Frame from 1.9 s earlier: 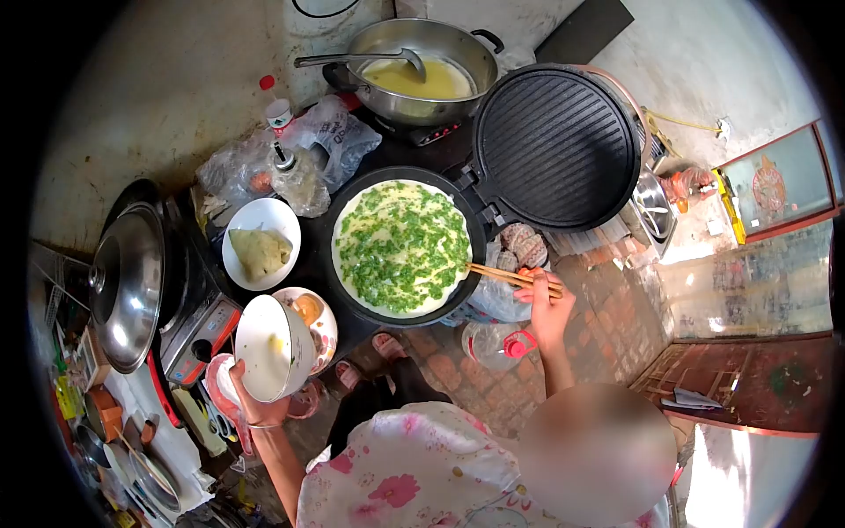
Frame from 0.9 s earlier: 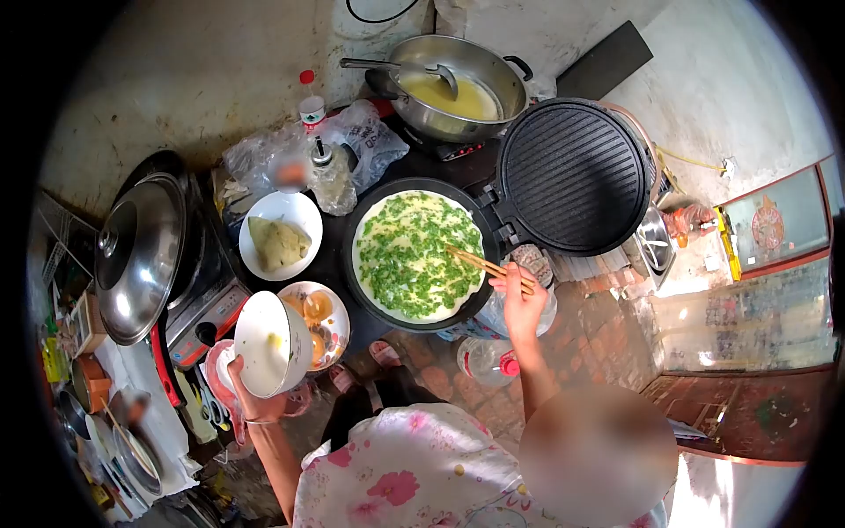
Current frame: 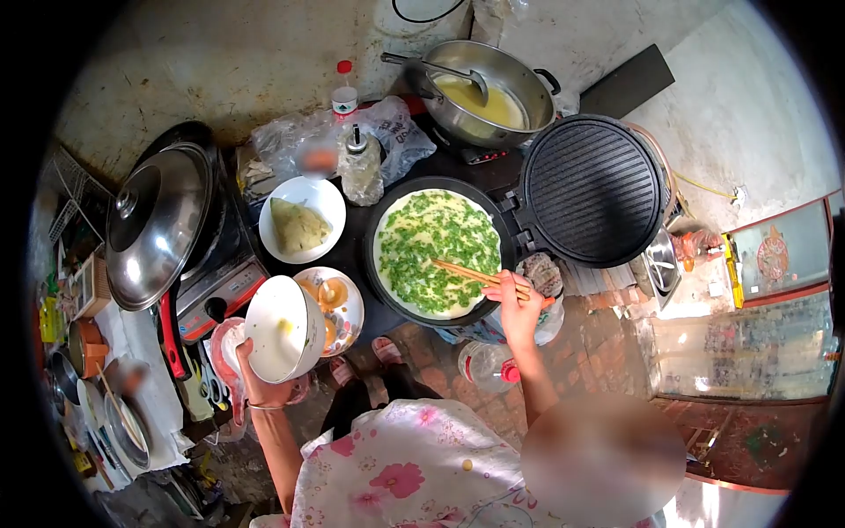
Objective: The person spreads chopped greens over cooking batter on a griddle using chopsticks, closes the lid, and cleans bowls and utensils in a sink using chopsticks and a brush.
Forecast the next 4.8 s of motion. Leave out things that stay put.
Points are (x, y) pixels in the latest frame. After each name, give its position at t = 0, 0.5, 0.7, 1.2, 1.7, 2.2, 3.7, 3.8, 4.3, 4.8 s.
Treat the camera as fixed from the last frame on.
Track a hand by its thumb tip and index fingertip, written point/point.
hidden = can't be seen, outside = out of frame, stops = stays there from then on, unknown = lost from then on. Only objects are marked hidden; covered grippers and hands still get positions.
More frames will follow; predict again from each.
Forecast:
white ceramic bowl: (284, 329) (287, 332) (289, 333) (298, 335) (322, 332) (341, 318) (355, 322) (353, 322) (343, 328) (342, 330)
pair of long wooden chopsticks: (481, 277) (485, 279) (481, 277) (469, 280) (479, 280) (438, 337) (479, 304) (495, 276) (486, 273) (482, 268)
left hand: (244, 341)/(266, 316) (246, 343)/(269, 319) (250, 344)/(271, 320) (261, 346)/(281, 325) (288, 340)/(292, 319) (304, 330)/(305, 306) (316, 334)/(317, 310) (315, 333)/(315, 308) (308, 338)/(306, 313) (306, 340)/(304, 316)
right hand: (506, 275)/(495, 276) (511, 276)/(500, 279) (500, 274)/(492, 278) (480, 282)/(480, 281) (502, 280)/(494, 282) (477, 330)/(466, 334) (542, 281)/(524, 292) (563, 274)/(542, 280) (518, 263)/(513, 268) (512, 255)/(504, 262)

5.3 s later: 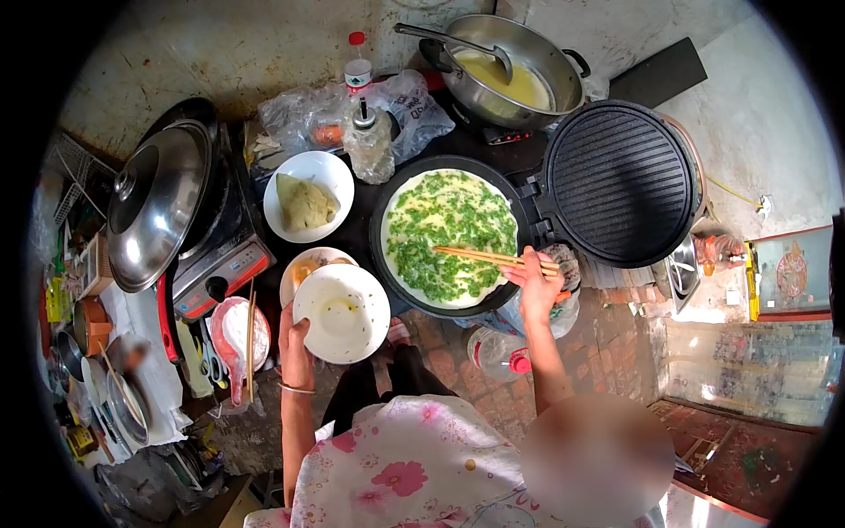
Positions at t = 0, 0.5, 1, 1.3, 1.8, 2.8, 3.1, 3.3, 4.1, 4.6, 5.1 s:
white ceramic bowl: (341, 313) (365, 297) (354, 296) (288, 295) (270, 329) (270, 352) (292, 353) (336, 359) (621, 424) (653, 357) (675, 301)
pair of long wooden chopsticks: (496, 260) (472, 304) (606, 291) (766, 286) (707, 191) (427, 286) (436, 309) (502, 400) (594, 517) (655, 471) (702, 404)
hinged griddle lid, pink outside and black inside: (622, 183) (622, 183) (622, 183) (622, 183) (618, 183) (463, 229) (461, 230) (449, 212) stops
left hand: (303, 323)/(304, 298) (325, 303)/(325, 282) (313, 304)/(317, 276) (246, 313)/(265, 290) (236, 354)/(236, 322) (227, 362)/(251, 334) (249, 359)/(273, 333) (286, 364)/(308, 337) (618, 423)/(615, 412) (647, 354)/(643, 352) (672, 301)/(666, 297)
right hand: (530, 248)/(525, 252) (531, 281)/(522, 288) (680, 297)/(665, 301) (802, 305)/(793, 297) (707, 168)/(702, 182) (364, 285)/(375, 278) (381, 311)/(401, 306) (492, 386)/(503, 376) (599, 510)/(592, 515) (656, 457)/(652, 463) (701, 389)/(699, 389)

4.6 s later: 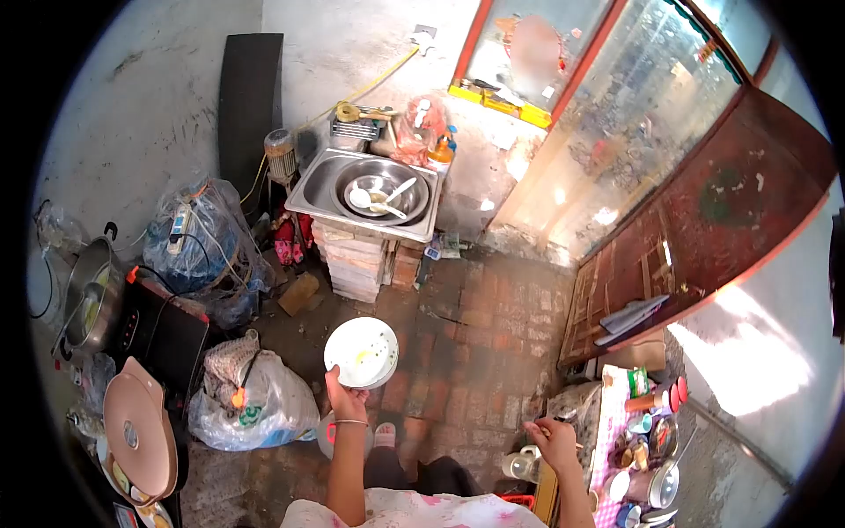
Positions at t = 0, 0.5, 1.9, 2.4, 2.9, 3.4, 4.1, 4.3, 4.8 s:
white ceramic bowl: (360, 352) (341, 264) (411, 156) (406, 164) (373, 171) (341, 179) (366, 181) (377, 181) (378, 187)
pair of long wooden chopsticks: (552, 434) (539, 289) hidden (432, 102) (427, 148) (424, 185) (416, 146) (424, 149) (435, 164)
cream long-handled dish brush: (397, 193) (397, 193) (397, 193) (397, 193) (397, 193) (395, 201) (393, 151) (390, 159) (394, 166)
left hand: (333, 366)/(345, 361) (318, 277)/(326, 276) (395, 151)/(398, 158) (389, 162)/(385, 163) (357, 172)/(355, 172) (325, 176)/(320, 181) (350, 178)/(348, 186) (359, 179)/(358, 186) (359, 183)/(367, 188)
right hand: (527, 425)/(537, 428) (513, 277)/(516, 277) (435, 113)/(424, 97) (431, 111)/(415, 95) (427, 123)/(432, 117) (404, 194)/(405, 192) (405, 147)/(407, 152) (390, 156)/(394, 157) (394, 163)/(397, 163)

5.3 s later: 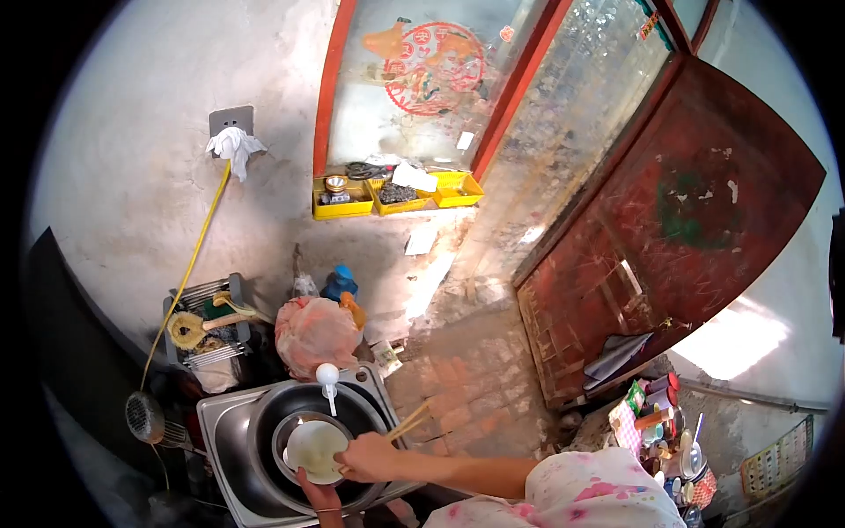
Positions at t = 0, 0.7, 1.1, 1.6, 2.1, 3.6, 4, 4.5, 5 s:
pair of long wooden chopsticks: (400, 428) (394, 422) (393, 430) (393, 429) (396, 433) (396, 429) (380, 426) (398, 426) (409, 421)
left hand: (298, 469)/(305, 453) (301, 468)/(308, 457) (299, 468)/(301, 457) (302, 470)/(298, 460) (301, 473)/(308, 467) (296, 461)/(278, 446) (292, 461)/(291, 457) (302, 469)/(310, 456) (291, 463)/(278, 451)
right hand: (346, 467)/(350, 457) (350, 459)/(346, 446) (349, 464)/(347, 452) (348, 461)/(348, 451) (364, 467)/(356, 455) (358, 467)/(349, 456) (345, 462)/(336, 451) (342, 459)/(346, 451) (358, 461)/(355, 449)

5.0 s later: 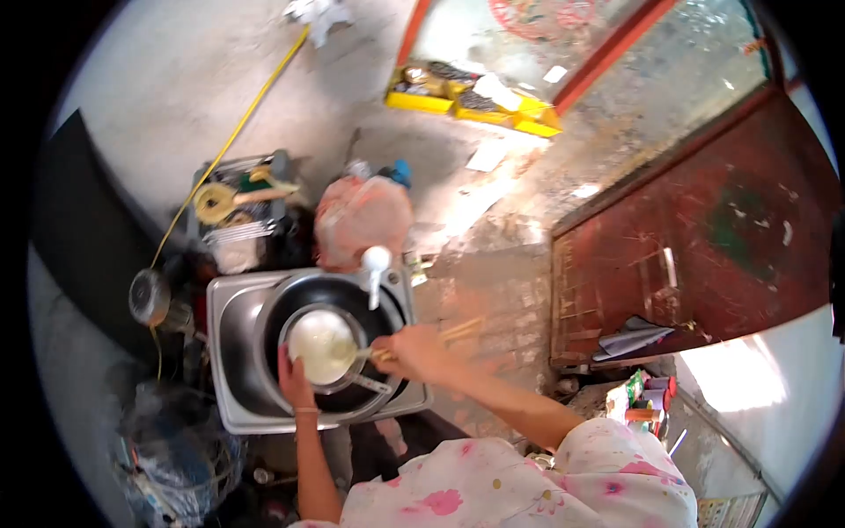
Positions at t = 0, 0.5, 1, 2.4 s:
white ceramic bowl: (321, 347) (331, 358) (301, 353) (373, 314)
pair of long wooden chopsticks: (442, 337) (425, 331) (450, 367) (419, 272)
cream long-handled dish brush: (366, 354) (355, 362) (374, 357) (340, 277)
left hand: (297, 359)/(285, 344) (302, 365)/(313, 364) (302, 356)/(276, 338) (337, 309)/(356, 310)
right hand: (376, 369)/(375, 355) (366, 366)/(368, 355) (416, 359)/(412, 353) (402, 296)/(378, 248)

